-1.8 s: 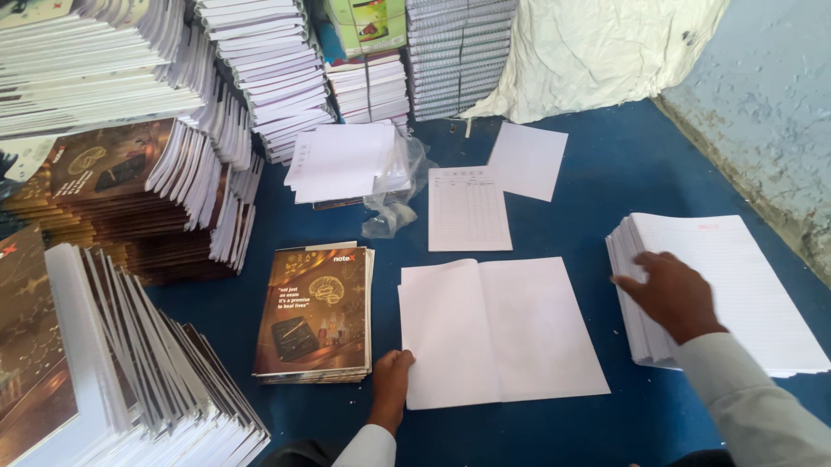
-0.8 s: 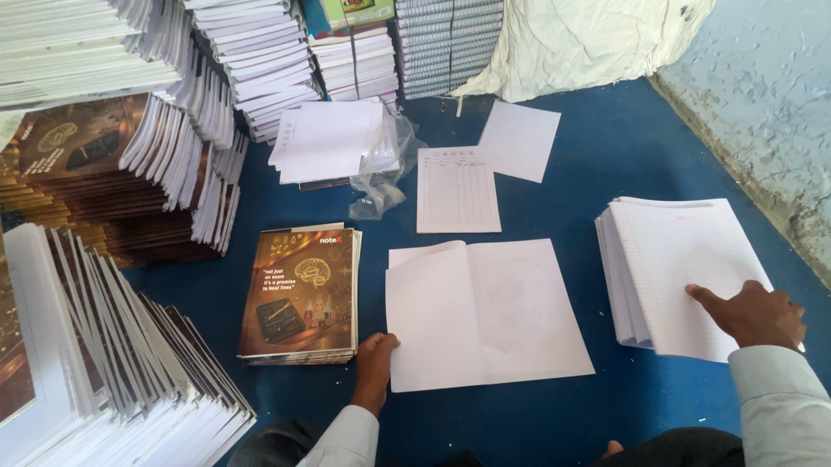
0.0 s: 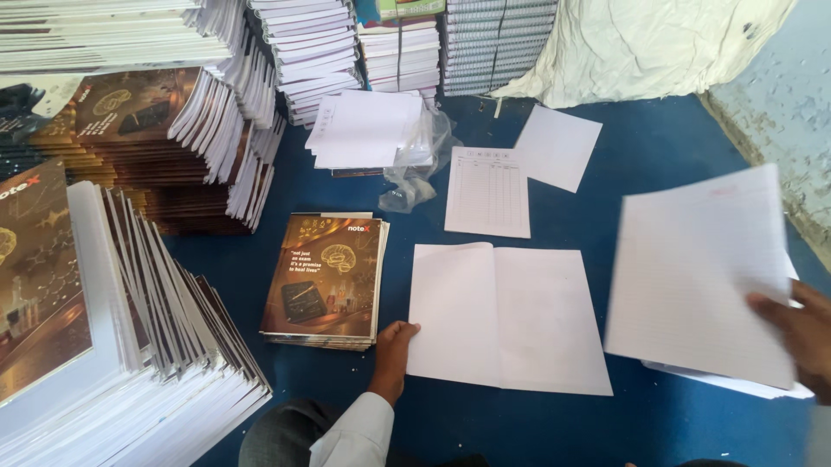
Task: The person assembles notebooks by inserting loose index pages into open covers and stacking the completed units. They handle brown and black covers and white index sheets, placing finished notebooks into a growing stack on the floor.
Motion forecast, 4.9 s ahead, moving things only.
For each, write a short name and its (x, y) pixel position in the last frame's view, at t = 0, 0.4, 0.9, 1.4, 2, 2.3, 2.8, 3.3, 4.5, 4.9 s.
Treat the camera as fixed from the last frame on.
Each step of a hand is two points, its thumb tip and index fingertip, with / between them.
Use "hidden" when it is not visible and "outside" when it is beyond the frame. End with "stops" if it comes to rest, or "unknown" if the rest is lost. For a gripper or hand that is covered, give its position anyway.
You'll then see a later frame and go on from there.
bundle of white ruled pages: (701, 275) (580, 290) (562, 298) (552, 302) (581, 282) (589, 265) hidden hidden hidden hidden
white folded index sheet: (503, 318) (498, 315) (495, 316) (485, 318) (539, 320) (551, 314) (537, 308) (533, 295) (524, 298) (536, 298)
left hand: (418, 324)/(418, 337) (420, 321)/(421, 334) (425, 321)/(428, 331) (463, 318)/(470, 323) (509, 340)/(505, 323) (503, 318)/(500, 306) (469, 293)/(485, 293) (464, 281)/(481, 281) (479, 287)/(484, 283) (496, 285)/(503, 281)
right hand: (748, 295)/(746, 289) (618, 296)/(635, 288) (595, 305)/(606, 295) (582, 310)/(589, 298) (583, 315)/(590, 301) (593, 305)/(590, 293) (578, 305)/(573, 290) (582, 305)/(573, 289) (569, 309)/(557, 297) (597, 277)/(562, 282)

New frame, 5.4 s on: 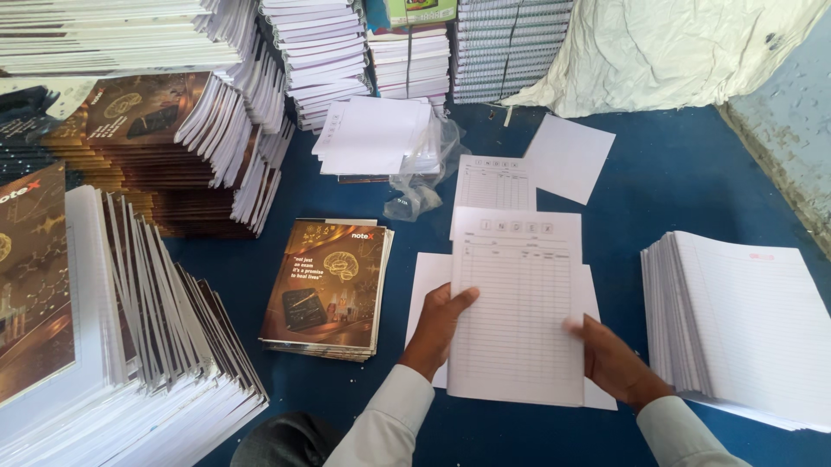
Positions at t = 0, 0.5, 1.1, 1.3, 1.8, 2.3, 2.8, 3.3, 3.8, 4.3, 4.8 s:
white folded index sheet: (517, 305) (511, 312) (510, 315) (511, 315) (512, 318) (450, 303) (449, 310) (483, 299) hidden hidden hidden
brown noteX notebook cover: (325, 283) (325, 283) (343, 290) (343, 290) (347, 291) (351, 294) (371, 309) (407, 295) (432, 305) (441, 308) (445, 309)
left hand: (476, 290)/(484, 288) (411, 296)/(389, 287) (388, 328)/(378, 327) (378, 319)/(375, 323) (385, 304)/(377, 311) (404, 320)/(388, 312) (377, 314)/(342, 296) (358, 289)/(359, 282) (372, 291)/(382, 281) (379, 292)/(390, 281) (391, 296)/(403, 290)
right hand: (568, 310)/(553, 315) (549, 345)/(547, 330) (546, 344)/(547, 327) (545, 342)/(547, 327) (546, 341)/(545, 330) (470, 330)/(473, 311) (460, 339)/(458, 321) (475, 337)/(467, 315) (488, 339)/(477, 318) (494, 343)/(481, 324) (494, 343)/(480, 329)

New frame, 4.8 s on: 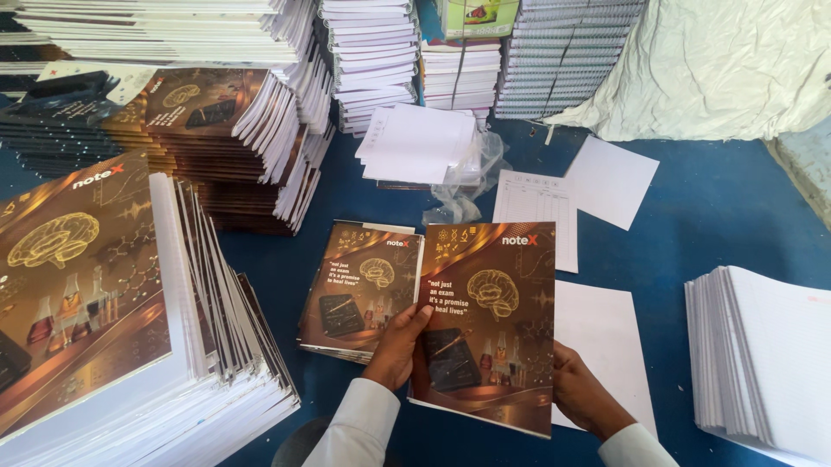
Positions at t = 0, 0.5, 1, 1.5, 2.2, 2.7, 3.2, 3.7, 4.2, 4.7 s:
brown noteX notebook cover: (486, 324) (483, 320) (470, 302) (447, 261) (39, 215) (40, 321) (57, 289) stops
left hand: (428, 306)/(438, 301) (434, 309)/(443, 306) (420, 305)/(428, 298) (367, 288)/(395, 274) (372, 287)/(404, 274) (388, 288)/(415, 282) (423, 310)/(416, 291) (435, 326)/(434, 328) (446, 339)/(443, 343) (456, 344)/(459, 353)
right hand: (528, 364)/(514, 348) (532, 359)/(527, 332) (516, 358)/(514, 347) (513, 321)/(501, 309) (204, 249)/(204, 232) (140, 326)/(164, 301) (184, 307)/(230, 278) (439, 283)/(446, 275) (472, 395)/(480, 372) (460, 397)/(466, 381)

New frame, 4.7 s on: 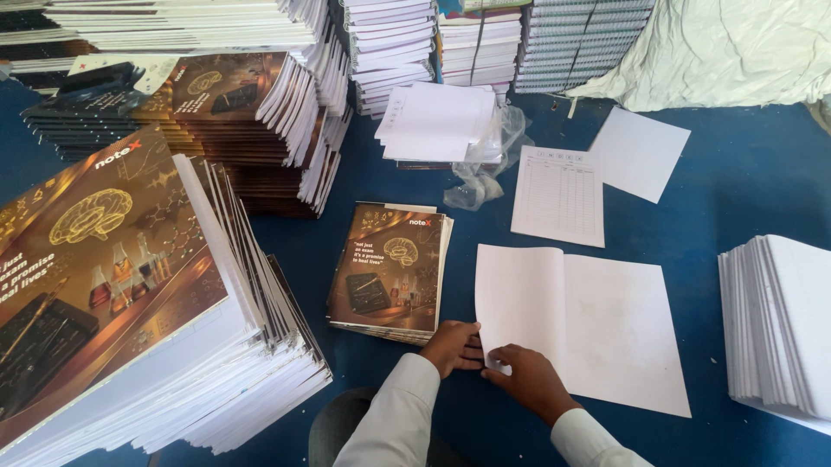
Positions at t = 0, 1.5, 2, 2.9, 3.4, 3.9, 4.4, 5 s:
bundle of white ruled pages: (805, 324) (805, 324) outside outside outside outside (682, 322) (629, 329)
white folded index sheet: (574, 327) (584, 330) (588, 330) (592, 333) (589, 334) (587, 336) (561, 335) (562, 326)
left hand: (481, 321)/(484, 331) (480, 324)/(477, 331) (479, 324)/(476, 331) (477, 323)/(472, 331) (471, 317)/(468, 325) (471, 313)/(466, 323) (464, 308)/(460, 316) (505, 310)/(522, 333)
right hand: (487, 372)/(492, 357) (675, 311)/(690, 301) (773, 332)/(806, 319) (805, 313)/outside (827, 335)/outside outside (679, 326)/(682, 313) (612, 343)/(620, 327)

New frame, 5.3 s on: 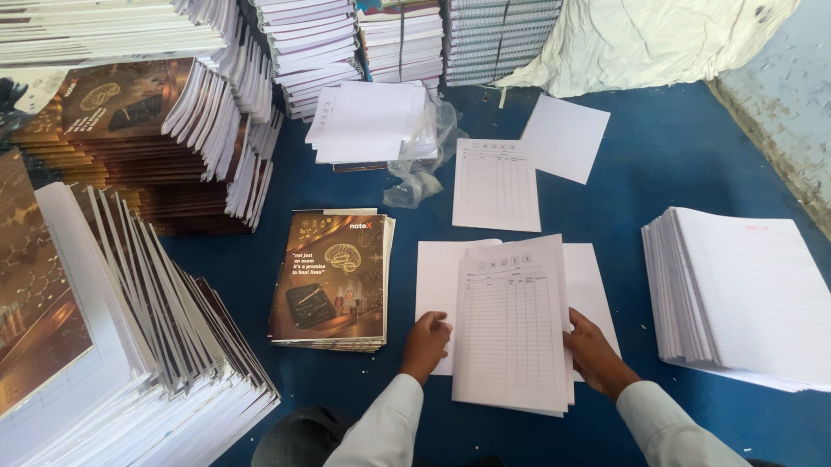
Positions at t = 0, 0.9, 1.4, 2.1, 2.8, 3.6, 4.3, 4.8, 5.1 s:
white folded index sheet: (510, 327) (501, 315) (501, 315) (501, 317) (488, 317) (495, 312) (490, 311) (498, 310) (498, 309)
left hand: (451, 322)/(448, 316) (439, 297)/(457, 299) (439, 296)/(451, 296) (450, 309)/(455, 306) (465, 315)/(471, 302) (464, 307)/(469, 297) (438, 291)/(442, 296) (389, 328)/(361, 304) (384, 311)/(382, 316)
right hand: (546, 326)/(551, 310) (543, 325)/(541, 297) (542, 325)/(541, 301) (540, 330)/(534, 305) (571, 288)/(520, 316) (525, 324)/(521, 318) (527, 326)/(525, 303) (532, 321)/(537, 300) (533, 322)/(535, 299)

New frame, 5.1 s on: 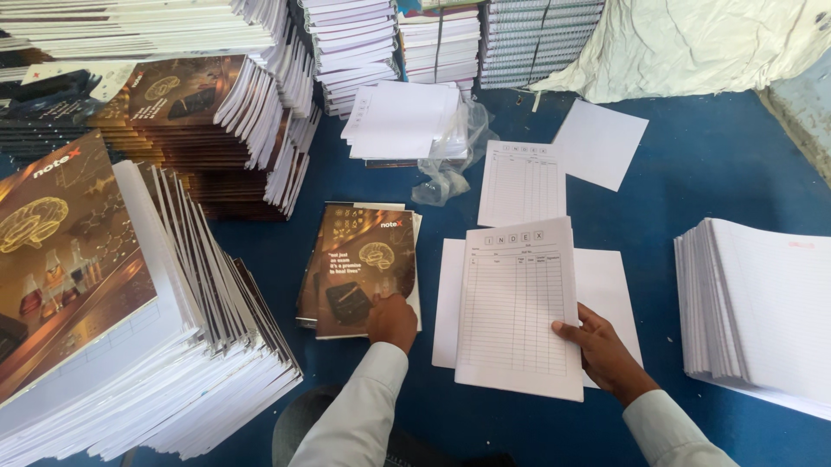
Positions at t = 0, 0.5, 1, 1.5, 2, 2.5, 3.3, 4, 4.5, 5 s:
white folded index sheet: (518, 310) (497, 307) (485, 300) (492, 293) (530, 264) hidden hidden hidden hidden hidden
brown noteX notebook cover: (366, 272) (394, 283) (412, 291) (427, 289) (465, 284) (479, 316) (477, 311) (477, 313) (478, 312) (473, 299)
left hand: (405, 304)/(403, 309) (434, 307)/(430, 313) (434, 299)/(417, 290) (436, 298)/(382, 268) (395, 272)/(405, 268) (417, 278)/(429, 277) (411, 272)/(426, 271) (422, 278)/(433, 274) (433, 284)/(438, 281) (421, 279)/(428, 276)
right hand: (554, 325)/(557, 304) (527, 322)/(533, 302) (496, 313)/(497, 293) (508, 309)/(506, 285) (526, 314)/(518, 288) (526, 327)/(518, 299) (529, 333)/(519, 306) (527, 337)/(517, 310) (525, 332)/(519, 307) (523, 333)/(525, 332)

